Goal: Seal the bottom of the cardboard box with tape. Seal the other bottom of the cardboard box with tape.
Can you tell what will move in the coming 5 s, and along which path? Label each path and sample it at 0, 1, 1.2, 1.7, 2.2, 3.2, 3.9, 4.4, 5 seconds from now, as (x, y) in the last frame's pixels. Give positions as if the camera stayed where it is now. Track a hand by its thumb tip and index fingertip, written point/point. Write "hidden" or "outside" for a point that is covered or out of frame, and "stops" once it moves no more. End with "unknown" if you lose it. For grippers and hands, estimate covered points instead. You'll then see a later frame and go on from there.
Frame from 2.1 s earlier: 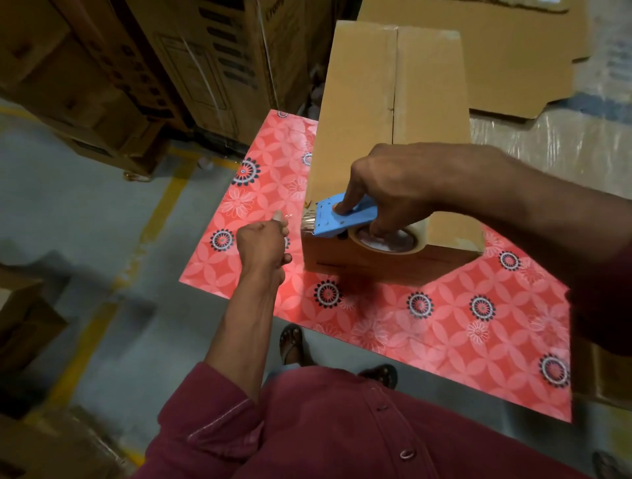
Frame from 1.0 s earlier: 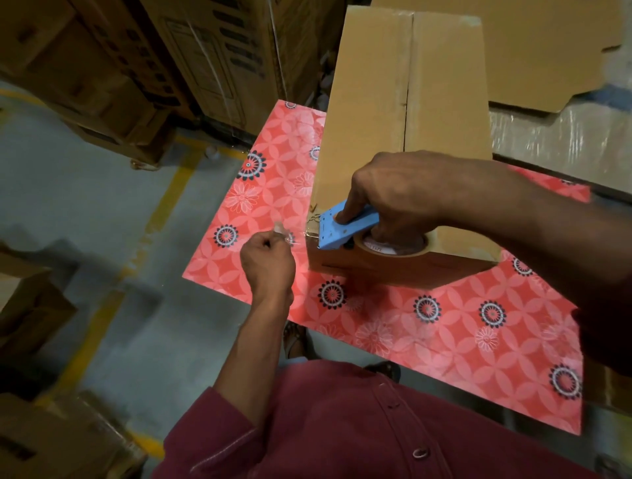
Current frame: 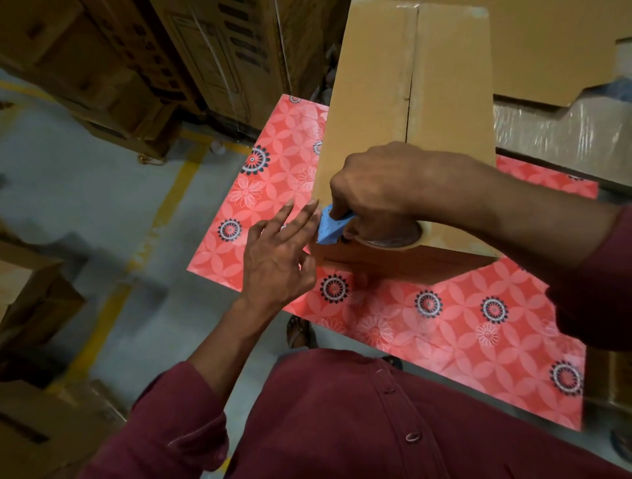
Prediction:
taped brown cardboard box: (407, 133) (413, 153) (417, 139) (430, 140) (440, 142) (530, 156) (546, 154) (511, 142) (469, 144)
blue tape dispenser with tape roll: (363, 229) (400, 234) (459, 245) (473, 246) (598, 266) (519, 320) (501, 289) (490, 269) (505, 276)
left hand: (303, 253)/(319, 211) (342, 256)/(348, 216) (344, 257)/(348, 215) (420, 272)/(421, 223) (415, 274)/(422, 228) (511, 297)/(512, 245) (522, 299)/(494, 262) (539, 256)/(513, 254) (517, 237)/(512, 240)
right hand: (342, 231)/(337, 212) (393, 235)/(387, 214) (461, 257)/(454, 236) (470, 265)/(441, 242) (597, 293)/(541, 258) (521, 318)/(488, 302) unknown

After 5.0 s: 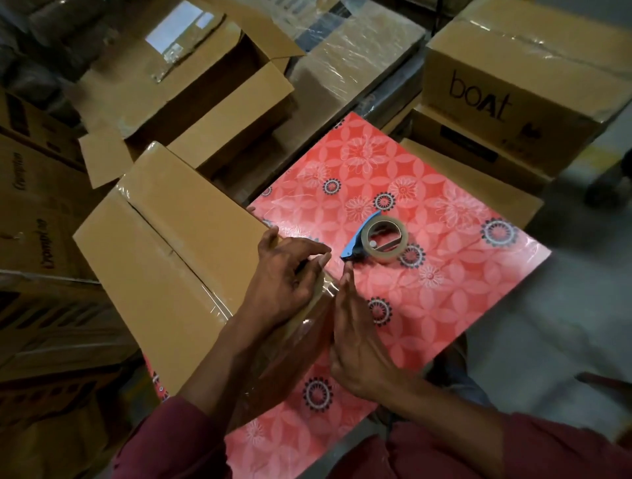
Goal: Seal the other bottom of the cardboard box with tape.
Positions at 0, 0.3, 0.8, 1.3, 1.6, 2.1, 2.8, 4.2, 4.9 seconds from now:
taped brown cardboard box: (197, 281) (192, 282) (192, 280) (191, 275) (181, 278) (179, 297) (164, 305) (161, 310) (165, 305)
left hand: (322, 255)/(327, 253) (322, 253)/(326, 245) (298, 248)/(305, 216) (302, 249)/(305, 220) (290, 253)/(290, 225) (166, 425)/(165, 391) (225, 443)/(204, 377) (221, 424)/(156, 405) (234, 421)/(181, 389)
right hand: (336, 340)/(343, 280) (345, 327)/(342, 299) (333, 284)/(317, 264) (310, 322)/(338, 256) (308, 379)/(318, 318) (274, 374)/(260, 322) (240, 429)/(219, 369) (237, 410)/(219, 367) (226, 427)/(217, 373)

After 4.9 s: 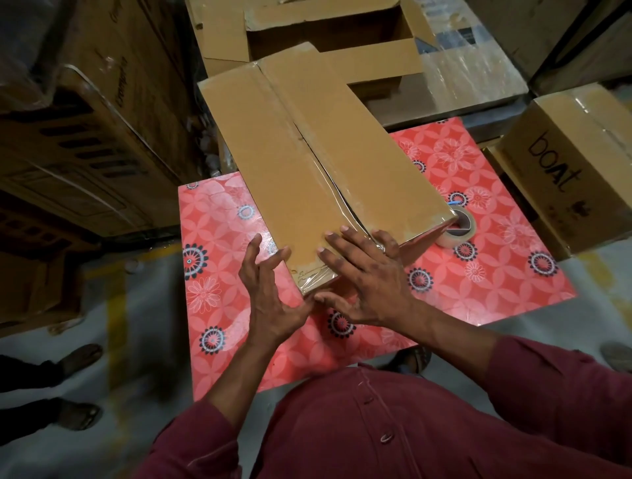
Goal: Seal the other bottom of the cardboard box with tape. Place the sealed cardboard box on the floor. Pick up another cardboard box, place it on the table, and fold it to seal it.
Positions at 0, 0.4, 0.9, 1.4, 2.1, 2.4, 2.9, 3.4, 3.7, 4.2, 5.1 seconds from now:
taped brown cardboard box: (318, 166) (317, 169) (307, 177) (337, 139) (502, 105) (511, 149) (472, 185) (457, 207) (453, 220) (509, 160) (509, 160)
left hand: (323, 288)/(284, 244) (283, 286)/(265, 226) (290, 184)/(272, 185) (420, 60)/(383, 57) (627, 26)/(586, 9) (615, 105)/(598, 88) (594, 146)/(569, 134) (561, 181)/(513, 172) (570, 185)/(528, 175) (545, 171)/(538, 165) (346, 79)/(349, 80)
right hand: (319, 288)/(325, 245) (344, 245)/(347, 219) (388, 155)/(381, 167) (512, 64)/(500, 73) outside outside outside (610, 173)/(601, 169) (595, 188)/(583, 178) (569, 174)/(557, 169) (404, 45)/(396, 55)

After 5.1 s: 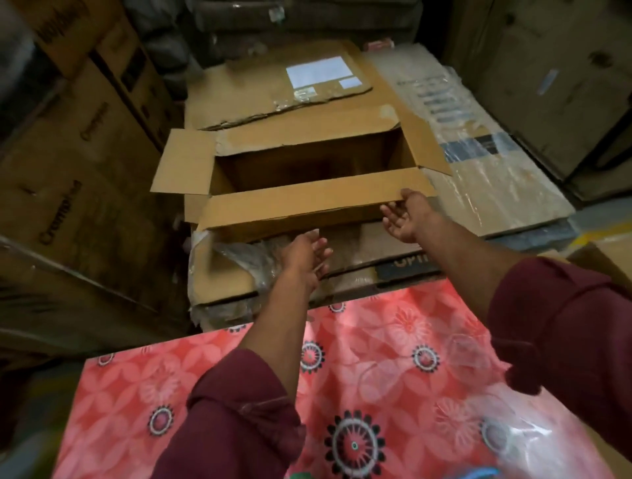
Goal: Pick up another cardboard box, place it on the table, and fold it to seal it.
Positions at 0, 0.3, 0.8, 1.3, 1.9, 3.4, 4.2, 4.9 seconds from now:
long brown cardboard box with worn flaps: (308, 178) (294, 193) (249, 267) outside outside outside outside outside
left hand: (318, 234)/(321, 235) (319, 176)/(319, 208) (308, 253)/(276, 245) outside outside/(310, 408) (319, 423)/(319, 390) outside/(52, 477) outside
right hand: (401, 189)/(390, 200) (375, 210)/(367, 218) (368, 243)/(357, 257) outside outside outside outside outside

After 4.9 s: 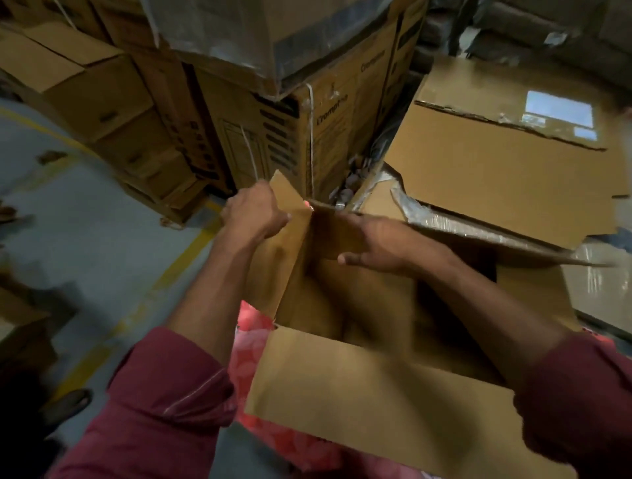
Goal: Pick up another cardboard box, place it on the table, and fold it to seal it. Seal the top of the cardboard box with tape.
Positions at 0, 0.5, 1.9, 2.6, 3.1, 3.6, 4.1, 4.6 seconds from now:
blue tape dispenser with tape roll: (524, 466) (524, 466) (524, 466) (524, 466) (511, 453) (464, 393) (351, 248) (345, 258)
long brown cardboard box with worn flaps: (405, 321) (419, 319) (425, 308) (401, 304) (416, 310) (405, 304) (404, 305) (399, 306)
left hand: (290, 215)/(264, 194) (374, 287)/(343, 259) (426, 326)/(405, 269) (462, 333)/(424, 282) (463, 333)/(427, 281) (361, 298)/(344, 254) (315, 282)/(306, 244) (312, 230)/(319, 245)
right hand: (341, 258)/(336, 205) (365, 253)/(371, 197) (423, 296)/(428, 270) (593, 432)/(584, 408) (523, 442)/(521, 428) (479, 387)/(489, 379) (373, 257)/(370, 220) (371, 276)/(364, 232)

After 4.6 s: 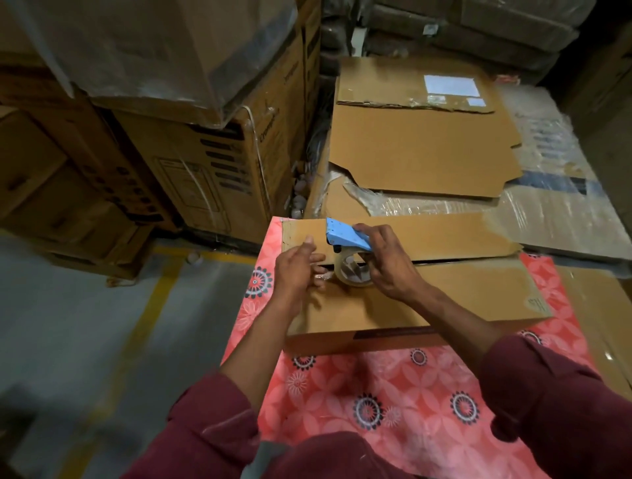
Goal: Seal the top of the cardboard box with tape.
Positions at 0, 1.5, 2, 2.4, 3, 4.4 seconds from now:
blue tape dispenser with tape roll: (352, 255) (352, 258) (347, 263) (333, 267) (385, 268) (409, 291)
long brown cardboard box with worn flaps: (405, 281) (392, 276) (392, 276) (391, 275) (399, 277) (398, 302)
left hand: (311, 239)/(319, 251) (259, 275)/(262, 275) (283, 270)/(258, 294) (336, 297)/(308, 250) (335, 304)/(311, 252) (334, 319)/(315, 265)
right hand: (374, 264)/(357, 228) (361, 265)/(340, 232) (355, 271)/(336, 240) (335, 274)/(323, 262) (382, 269)/(370, 255) (416, 298)/(394, 281)

